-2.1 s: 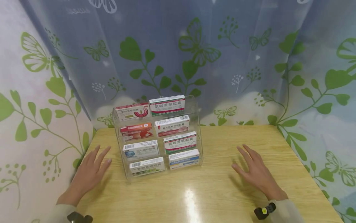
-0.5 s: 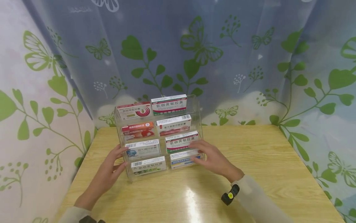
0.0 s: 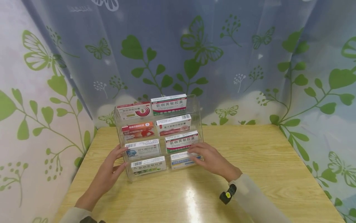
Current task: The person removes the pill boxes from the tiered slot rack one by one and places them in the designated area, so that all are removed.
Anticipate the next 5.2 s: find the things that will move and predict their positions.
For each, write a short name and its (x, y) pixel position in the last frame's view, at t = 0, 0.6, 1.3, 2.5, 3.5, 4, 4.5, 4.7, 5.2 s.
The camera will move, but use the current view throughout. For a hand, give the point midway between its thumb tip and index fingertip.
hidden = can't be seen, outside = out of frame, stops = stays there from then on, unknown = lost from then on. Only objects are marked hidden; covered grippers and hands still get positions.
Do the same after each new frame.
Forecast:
white box with blue and yellow stripes: (186, 160) (186, 160) (203, 137) (221, 145) (220, 138) stops
right hand: (188, 153) (190, 152) (212, 129) (228, 135) (223, 140) (223, 139) (222, 129) (216, 129) (192, 141)

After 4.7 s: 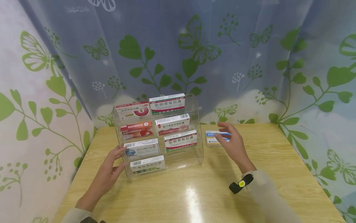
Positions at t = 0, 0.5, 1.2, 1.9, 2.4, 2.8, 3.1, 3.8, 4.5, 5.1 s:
white box with green circles: (148, 165) (148, 165) (148, 165) (146, 168) (154, 160) (178, 147) (201, 137) (240, 127) (253, 141) (249, 141)
right hand: (214, 128) (191, 140) (167, 155) (161, 161) (169, 150) (191, 136) (214, 127) (253, 120) (263, 131) (252, 140)

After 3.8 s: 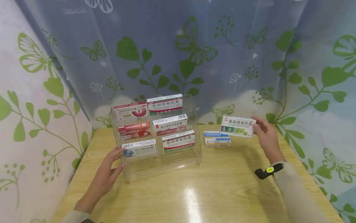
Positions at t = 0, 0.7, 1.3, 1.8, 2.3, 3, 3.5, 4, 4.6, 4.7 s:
white box with green circles: (238, 127) (250, 140) (247, 140) (245, 138) (242, 138) stops
right hand: (250, 120) (261, 130) (250, 140) (248, 140) (246, 139) (242, 130) (222, 122) (198, 127) (186, 135) (186, 136)

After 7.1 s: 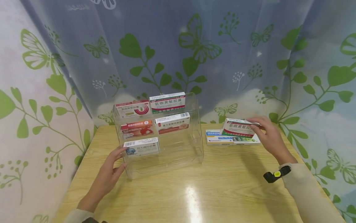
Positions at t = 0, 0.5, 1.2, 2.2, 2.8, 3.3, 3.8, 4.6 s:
white box with magenta and green bands: (239, 128) (233, 152) (225, 155) (222, 152) stops
right hand: (244, 123) (236, 143) (230, 153) (228, 152) (230, 144) (223, 118) (191, 118) (162, 140)

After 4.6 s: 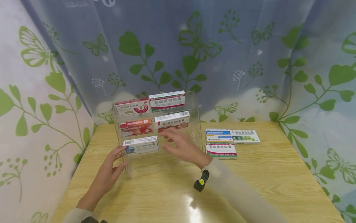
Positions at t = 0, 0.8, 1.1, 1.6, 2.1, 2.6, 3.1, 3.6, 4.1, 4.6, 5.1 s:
white box with blue head picture: (141, 146) (141, 147) (144, 144) (167, 134) (227, 115) (254, 134) (253, 150) (250, 150) (249, 150) stops
right hand: (161, 139) (157, 141) (159, 137) (183, 124) (240, 109) (264, 125) (261, 138) (261, 140) (258, 144) (256, 129) (235, 114)

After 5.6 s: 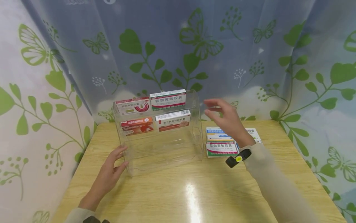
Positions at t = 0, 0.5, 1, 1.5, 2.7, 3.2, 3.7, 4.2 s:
white box with red band and pink circle: (173, 121) (173, 121) (173, 120) (172, 120) (230, 143) (228, 164) stops
right hand: (204, 108) (183, 116) (184, 116) (184, 115) (240, 132) (236, 151) (235, 154) (235, 157)

